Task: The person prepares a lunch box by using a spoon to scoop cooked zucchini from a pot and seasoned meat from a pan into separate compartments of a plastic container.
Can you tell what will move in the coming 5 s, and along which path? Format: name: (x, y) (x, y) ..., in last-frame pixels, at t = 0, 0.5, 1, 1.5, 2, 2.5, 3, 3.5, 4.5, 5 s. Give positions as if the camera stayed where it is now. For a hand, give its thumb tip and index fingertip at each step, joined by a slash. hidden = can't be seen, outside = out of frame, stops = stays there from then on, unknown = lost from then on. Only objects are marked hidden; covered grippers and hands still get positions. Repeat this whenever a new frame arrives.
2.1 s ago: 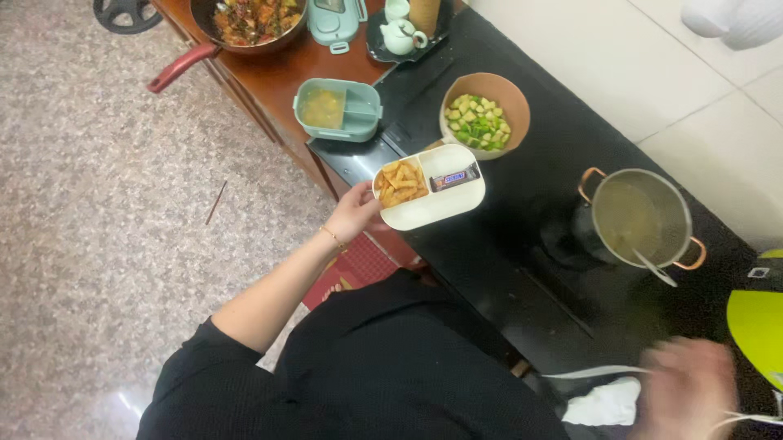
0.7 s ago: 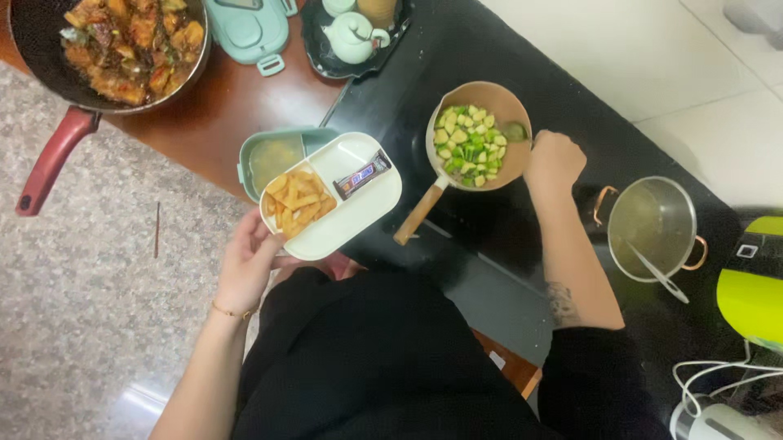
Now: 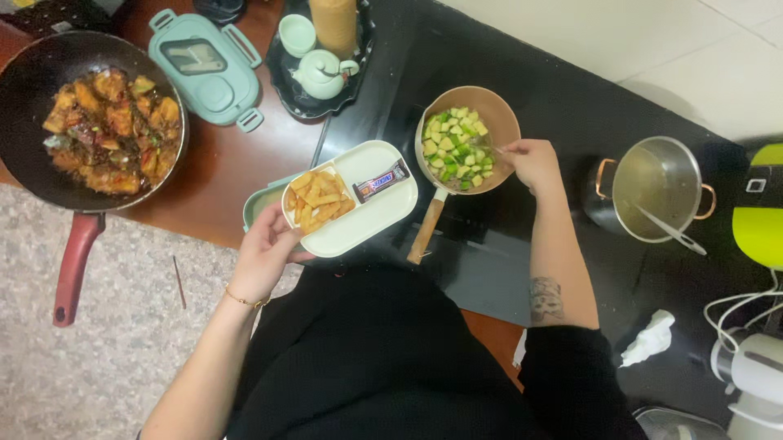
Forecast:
white divided lunch tray: (350, 198) (370, 180) (427, 193) (420, 194) (424, 194) (424, 195) (403, 184) (400, 187) (350, 175) (354, 176)
long metal spoon: (492, 148) (508, 149) (455, 218) (482, 203) (495, 119) (470, 122) (468, 213) (483, 214) (497, 154) (494, 157)
left hand: (303, 229)/(298, 200) (325, 207)/(319, 178) (372, 210)/(374, 179) (364, 215)/(370, 179) (372, 223)/(371, 187) (376, 224)/(372, 187) (350, 215)/(349, 181) (346, 218)/(344, 184) (307, 214)/(298, 183) (312, 213)/(303, 183)
right hand: (502, 154)/(500, 153) (522, 162)/(518, 157) (485, 224)/(475, 223) (520, 219)/(507, 203) (486, 155)/(477, 162) (466, 165)/(471, 166) (496, 225)/(488, 222) (510, 235)/(508, 230) (506, 157)/(508, 162) (511, 162)/(508, 165)

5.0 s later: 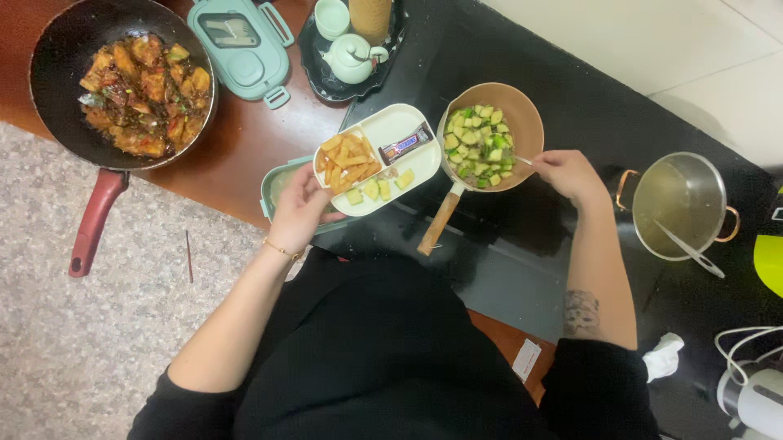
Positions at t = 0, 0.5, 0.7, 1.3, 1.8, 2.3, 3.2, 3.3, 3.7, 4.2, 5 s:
white divided lunch tray: (377, 160) (447, 147) (462, 147) (452, 152) (435, 148) (386, 141) (402, 140) (412, 141) (459, 154) (456, 156) (451, 156)
long metal spoon: (516, 158) (548, 147) (530, 161) (522, 168) (541, 160) (519, 154) (521, 152) (537, 145) (500, 168) (496, 180) (504, 195)
left hand: (332, 192)/(325, 162) (399, 160)/(400, 141) (408, 159)/(415, 143) (395, 162)/(407, 142) (378, 167)/(385, 137) (338, 169)/(340, 140) (354, 166)/(356, 138) (363, 165)/(365, 137) (404, 167)/(412, 143) (400, 168)/(408, 144) (389, 170)/(400, 142)
right hand: (534, 165)/(530, 167) (578, 154)/(566, 170) (562, 166)/(550, 178) (556, 178)/(550, 178) (571, 176)/(562, 169) (544, 156)/(541, 164) (542, 157)/(539, 158) (565, 152)/(560, 155) (528, 172)/(521, 173) (530, 186)/(514, 181) (539, 204)/(524, 205)

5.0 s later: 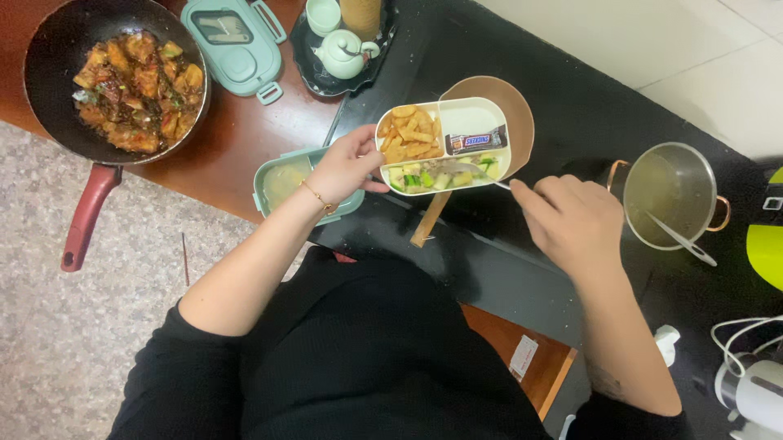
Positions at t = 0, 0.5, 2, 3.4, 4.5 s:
white divided lunch tray: (443, 147) (441, 147) (382, 120) (429, 149) (425, 148)
long metal spoon: (495, 182) (497, 185) (515, 145) (508, 170) (495, 181)
left hand: (382, 161)/(393, 134) (380, 161)/(391, 134) (332, 152)/(331, 123) (372, 161)/(382, 136) (368, 165)/(375, 136)
right hand: (530, 190)/(515, 191) (535, 202)/(525, 201) (534, 154)/(533, 154) (558, 180)/(539, 190) (533, 205)/(527, 201)

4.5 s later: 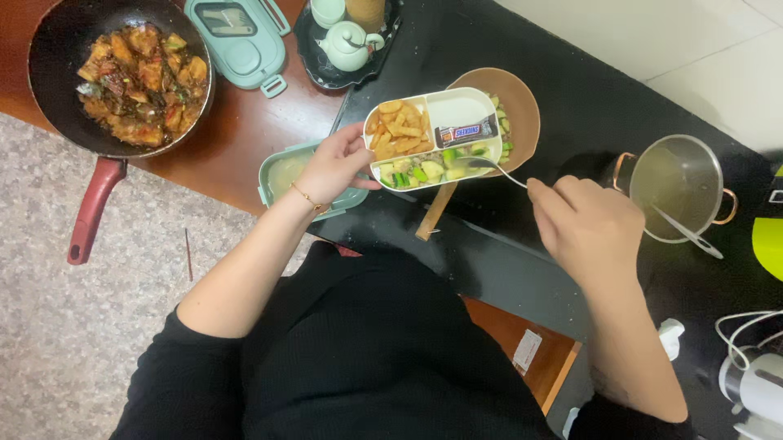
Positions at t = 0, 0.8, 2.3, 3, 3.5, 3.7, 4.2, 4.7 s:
white divided lunch tray: (433, 139) (431, 145) (368, 125) (369, 129) (400, 139) (405, 144) (407, 138) (411, 141)
long metal spoon: (504, 172) (456, 186) (520, 134) (512, 138) (541, 144) (511, 156) (506, 184) (487, 183)
left hand: (375, 156)/(382, 127) (373, 161)/(381, 133) (321, 158)/(318, 131) (322, 160)/(321, 132) (351, 165)/(352, 137) (351, 166)/(356, 137) (348, 162)/(355, 131) (354, 160)/(361, 132)
right hand: (543, 196)/(537, 192) (495, 206)/(486, 197) (561, 125)/(549, 129) (556, 147)/(544, 140) (609, 142)/(586, 141) (579, 157)/(557, 158) (539, 219)/(528, 213) (542, 216)/(518, 205)

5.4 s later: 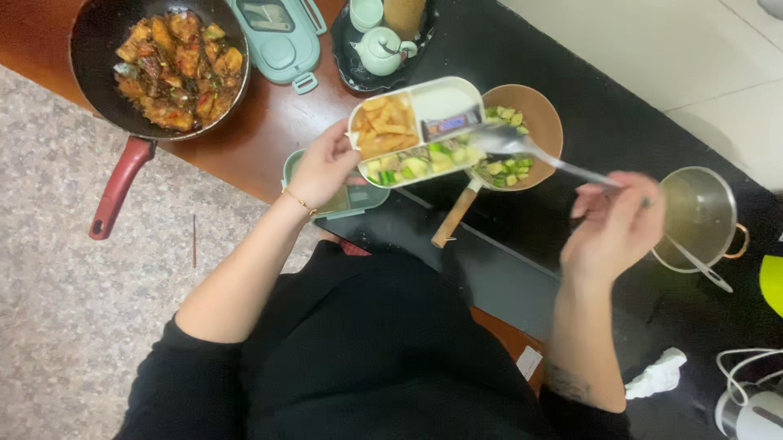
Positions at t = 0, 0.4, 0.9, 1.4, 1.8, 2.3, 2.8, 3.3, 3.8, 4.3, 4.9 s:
white divided lunch tray: (416, 132) (322, 116) (304, 115) (304, 112) (316, 114) (334, 113) (337, 118) (356, 120) (463, 139) (504, 168) (503, 168)
long metal spoon: (557, 163) (566, 165) (557, 156) (547, 162) (528, 163) (540, 161) (524, 154) (548, 160) (587, 150) (530, 218) (520, 233)
left hand: (360, 154)/(371, 124) (282, 153)/(278, 125) (268, 159)/(258, 135) (269, 156)/(259, 128) (275, 157)/(268, 132) (293, 155)/(287, 126) (295, 161)/(288, 130) (312, 157)/(304, 127) (415, 154)/(417, 133) (442, 173)/(452, 146) (440, 172)/(449, 144)
right hand: (634, 185)/(616, 182) (613, 180)/(597, 175) (568, 168)/(565, 164) (586, 171)/(573, 169) (561, 171)/(556, 169) (592, 162)/(573, 165) (557, 134)/(543, 145) (603, 154)/(583, 158) (667, 147)/(637, 152) (568, 227)/(549, 225) (551, 292)/(545, 271)

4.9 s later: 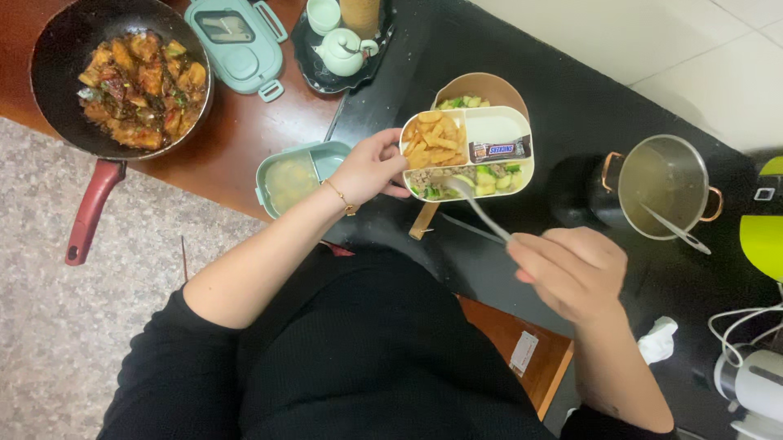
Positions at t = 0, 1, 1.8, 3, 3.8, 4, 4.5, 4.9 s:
white divided lunch tray: (466, 154) (466, 150) (379, 139) (321, 175) (333, 238) (347, 255) (371, 268) (370, 260)
long metal spoon: (482, 214) (469, 229) (555, 156) (498, 155) stops
teal lunch box base with soup: (305, 178) (305, 178) (305, 178) (305, 178) (305, 178) (305, 178) (324, 178) (322, 174)
left hand: (405, 164)/(412, 136) (404, 164)/(413, 137) (333, 162)/(334, 138) (273, 186)/(281, 160) (278, 249)/(287, 221) (294, 264)/(302, 234) (272, 187)/(259, 176) (275, 193)/(268, 191)
right hand: (515, 268)/(508, 248) (498, 274)/(493, 259) (624, 182)/(593, 177) (422, 216)/(421, 211) (374, 263)/(383, 248) (389, 281)/(394, 269) (400, 298)/(406, 287) (401, 286)/(405, 276)

